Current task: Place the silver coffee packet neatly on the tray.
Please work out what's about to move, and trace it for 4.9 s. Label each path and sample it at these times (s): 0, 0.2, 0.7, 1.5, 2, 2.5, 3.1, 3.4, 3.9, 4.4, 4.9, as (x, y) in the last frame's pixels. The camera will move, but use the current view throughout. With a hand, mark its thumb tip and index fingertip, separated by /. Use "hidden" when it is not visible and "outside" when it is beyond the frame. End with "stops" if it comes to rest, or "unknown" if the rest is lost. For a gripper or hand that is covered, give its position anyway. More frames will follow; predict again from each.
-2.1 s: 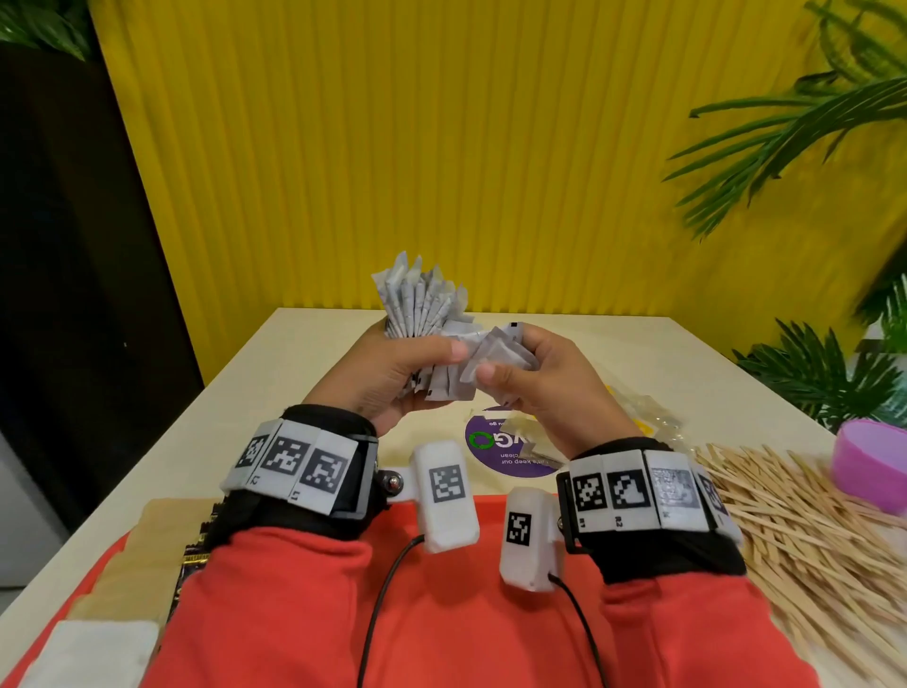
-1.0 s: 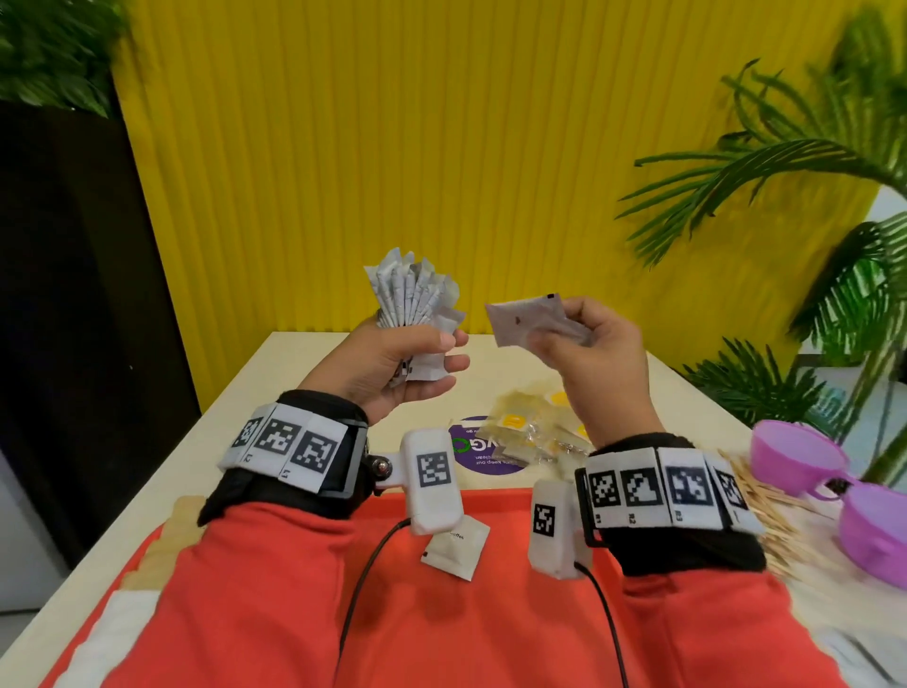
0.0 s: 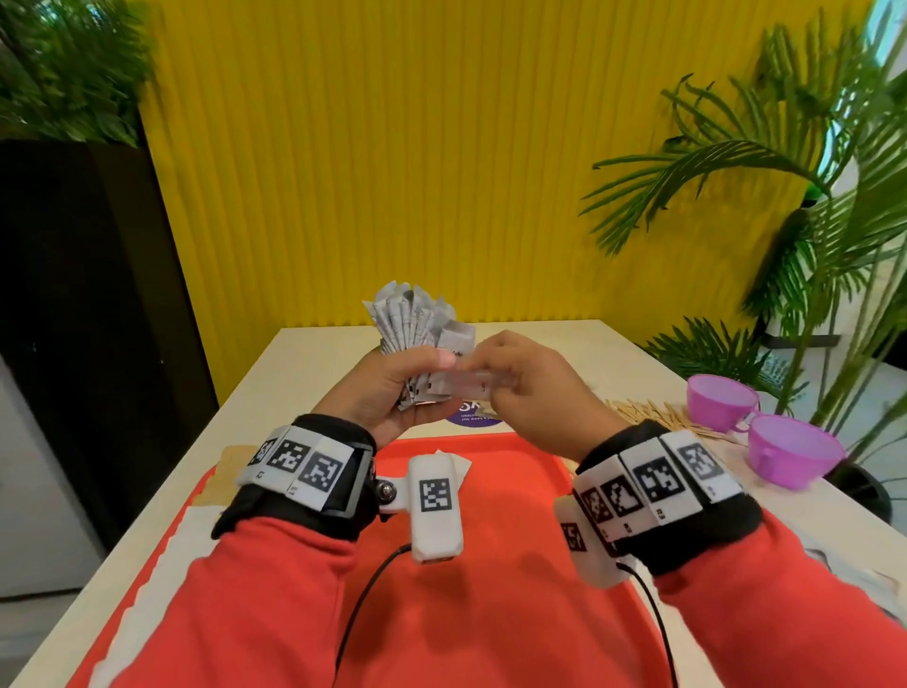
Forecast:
bunch of silver coffee packets: (415, 335) (402, 340) (363, 345) (342, 355) (343, 361) (395, 397) (426, 468) (419, 497) (416, 514) (408, 529) (417, 525)
silver coffee packet: (469, 383) (478, 389) (464, 430) (468, 489) (446, 422) (449, 433) (475, 504) (475, 534) (475, 547) (468, 575) (476, 580)
silver coffee packet: (453, 470) (453, 470) (453, 470) (440, 474) (432, 413) hidden hidden hidden hidden hidden hidden
left hand: (456, 362)/(468, 348) (448, 369)/(451, 347) (395, 359)/(403, 346) (373, 374)/(382, 355) (378, 383)/(382, 362) (418, 437)/(437, 406) (447, 542)/(469, 493) (427, 564)/(441, 543) (449, 581)/(441, 550) (410, 564)/(425, 532) (434, 554)/(422, 476)
right hand: (494, 385)/(450, 371) (500, 396)/(461, 358) (476, 424)/(469, 431) (439, 482)/(446, 449) (439, 431)/(442, 419) (423, 437)/(398, 330) (436, 503)/(408, 434) (435, 528)/(413, 471) (436, 541)/(412, 485) (430, 567)/(407, 491) (443, 563)/(405, 460)

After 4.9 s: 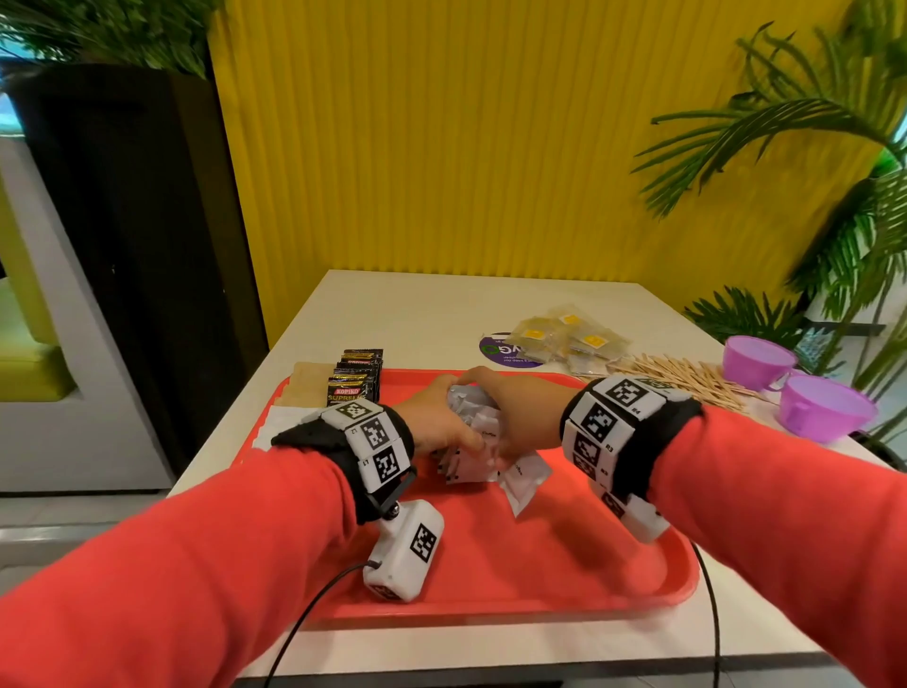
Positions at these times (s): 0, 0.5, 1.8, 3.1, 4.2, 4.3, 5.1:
bunch of silver coffee packets: (472, 434) (461, 449) (472, 451) (475, 456) (464, 449) stops
silver coffee packet: (523, 482) (511, 495) (532, 464) (485, 473) hidden hidden hidden
left hand: (489, 456)/(475, 396) (458, 471)/(450, 403) (464, 484)/(478, 423) (456, 482)/(471, 424) (445, 491)/(472, 444) (447, 497)/(460, 429) (449, 502)/(446, 422)
right hand: (495, 465)/(462, 380) (487, 479)/(456, 408) (496, 441)/(473, 389) (498, 484)/(497, 450) (472, 501)/(456, 458) (471, 501)/(454, 456) (470, 492)/(454, 451)

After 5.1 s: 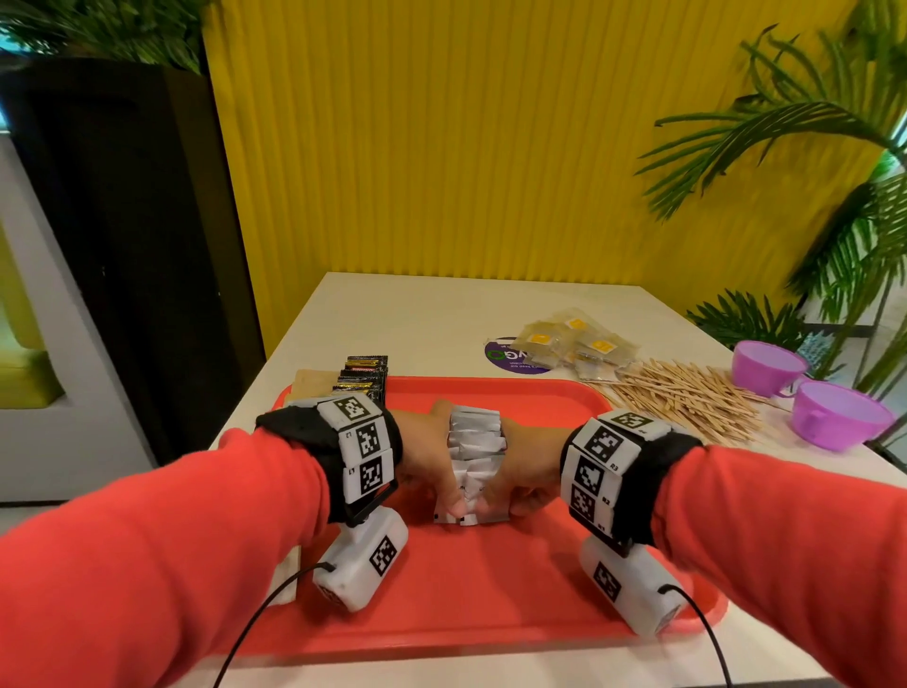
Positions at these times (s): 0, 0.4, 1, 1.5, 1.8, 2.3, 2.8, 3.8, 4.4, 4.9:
bunch of silver coffee packets: (475, 462) (417, 466) (360, 464) (360, 466) (355, 473) (347, 474) (349, 483) (350, 487) stops
left hand: (465, 520)/(457, 433) (405, 516)/(411, 413) (358, 490)/(362, 429) (340, 488)/(347, 432) (348, 381)/(327, 369) (324, 358)/(358, 386) (336, 348)/(374, 386) (350, 360)/(378, 405) (314, 420)/(309, 413) (321, 523)/(302, 522)
right hand: (485, 508)/(468, 464) (425, 514)/(409, 481) (358, 515)/(351, 483) (350, 535)/(349, 494) (342, 511)/(361, 486) (371, 364)/(343, 422) (367, 362)/(348, 413) (353, 360)/(365, 411) (377, 421)/(387, 445) (368, 544)/(365, 538)

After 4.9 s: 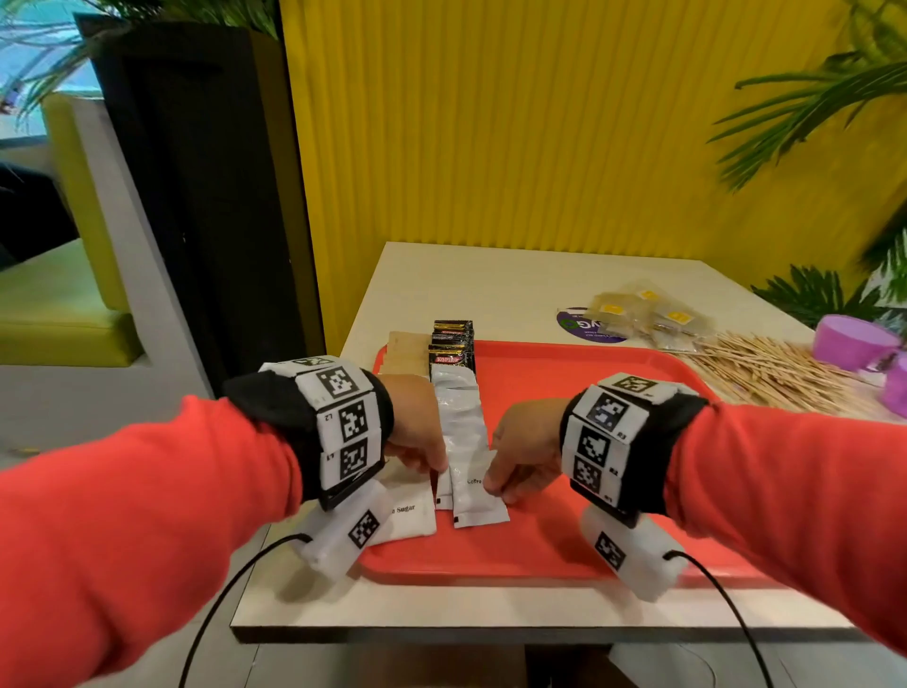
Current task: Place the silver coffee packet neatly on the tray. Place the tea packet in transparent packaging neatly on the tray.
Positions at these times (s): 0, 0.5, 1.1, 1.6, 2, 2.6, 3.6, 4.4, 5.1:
left hand: (446, 468)/(433, 466) (436, 472)/(431, 479) (440, 354)/(430, 353) (457, 334)/(474, 352) (452, 334)/(481, 353) (443, 337)/(466, 357) (443, 314)/(474, 347) (487, 263)/(467, 268) (664, 276)/(644, 285)
right hand: (492, 488)/(492, 482) (479, 492)/(482, 481) (476, 359)/(478, 384) (476, 347)/(454, 390) (463, 330)/(456, 375) (459, 354)/(455, 398) (459, 325)/(458, 362) (506, 293)/(504, 318) (692, 267)/(684, 265)

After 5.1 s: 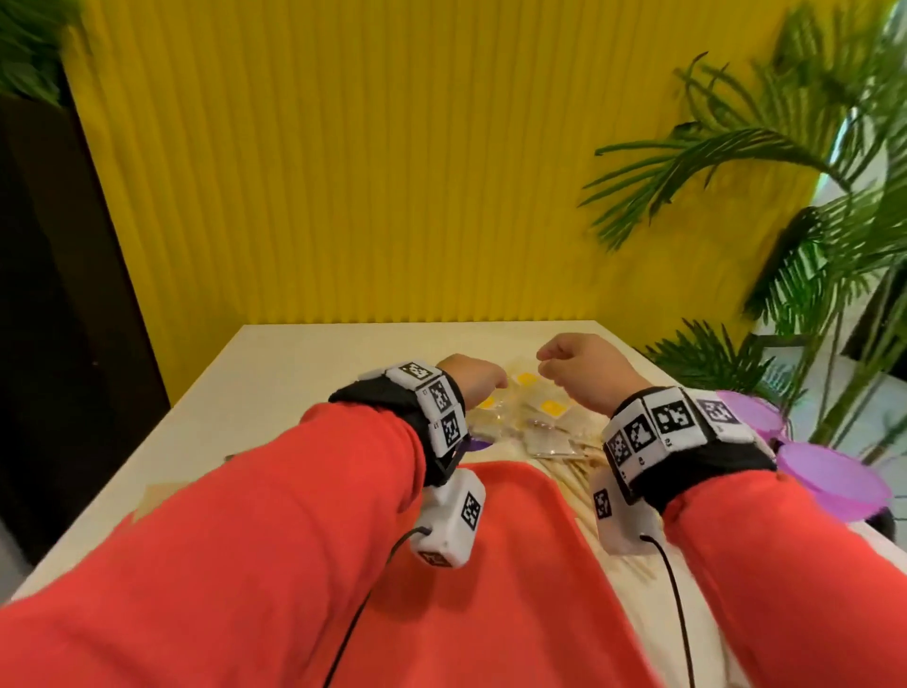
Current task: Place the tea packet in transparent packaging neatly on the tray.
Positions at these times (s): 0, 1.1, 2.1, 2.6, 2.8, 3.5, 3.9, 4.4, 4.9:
bunch of clear-wrapped tea packets: hidden hidden (566, 358) (600, 342) (594, 351) (588, 364) (626, 351) (639, 353) (655, 346)
clear-wrapped tea packet with yellow tag: hidden hidden hidden (549, 385) (546, 385) (572, 393) (543, 377) (615, 358) (628, 350)
left hand: (505, 381)/(492, 386) (526, 420)/(506, 415) (564, 374)/(550, 344) (534, 366)/(535, 327) (531, 366)/(530, 331) (584, 369)/(585, 336) (542, 351)/(535, 322) (572, 391)/(571, 401) (561, 419)/(562, 430)
right hand: (538, 366)/(531, 362) (605, 353)/(600, 347) (567, 364)/(572, 360) (620, 344)/(626, 341) (614, 346)/(622, 342) (563, 324)/(552, 332) (607, 340)/(594, 340) (633, 346)/(633, 338) (648, 338)/(645, 326)

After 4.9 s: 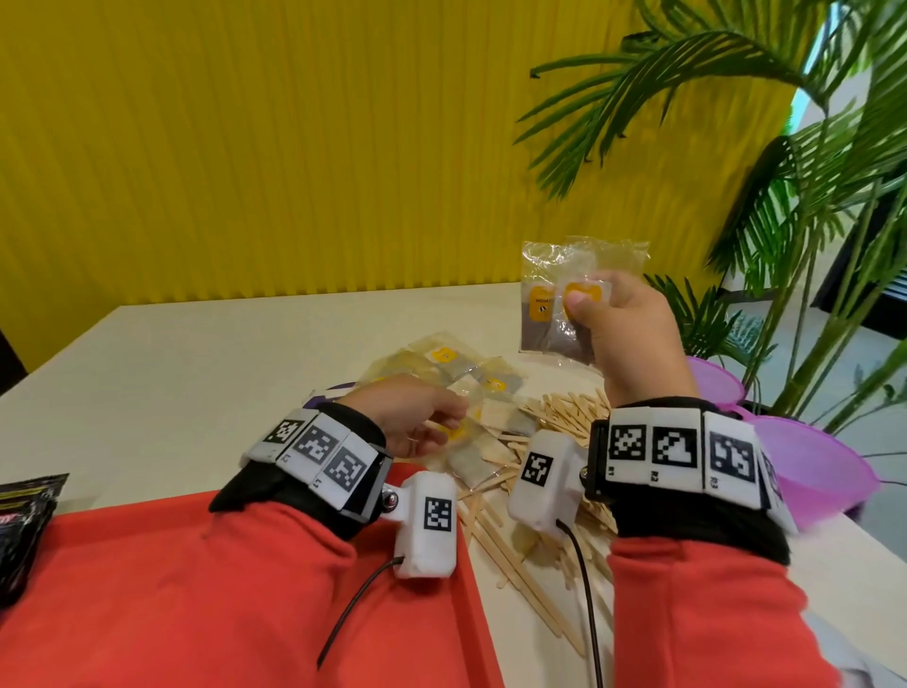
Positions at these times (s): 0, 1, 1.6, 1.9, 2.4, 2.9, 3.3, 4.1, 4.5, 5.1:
bunch of clear-wrapped tea packets: (574, 302) (523, 329) (541, 322) (537, 324) (493, 333) (482, 334) (472, 337) (556, 307) stops
clear-wrapped tea packet with yellow tag: (503, 416) (503, 416) (485, 404) (463, 337) (460, 348) (477, 338) (468, 340) hidden hidden hidden
left hand: (467, 403)/(467, 417) (451, 336)/(457, 326) (447, 382)/(459, 385) (443, 320)/(451, 301) (463, 318)/(469, 313) (483, 303)/(449, 279) (446, 295)/(446, 279) (492, 394)/(482, 431) (491, 440)/(468, 471) (476, 442)/(462, 467)
right hand: (564, 292)/(561, 276) (512, 328)/(505, 321) (531, 314)/(527, 287) (528, 314)/(523, 301) (480, 318)/(498, 320) (478, 318)/(474, 308) (456, 333)/(450, 318) (550, 305)/(548, 286) (545, 304)/(547, 291) (545, 307)/(554, 307)

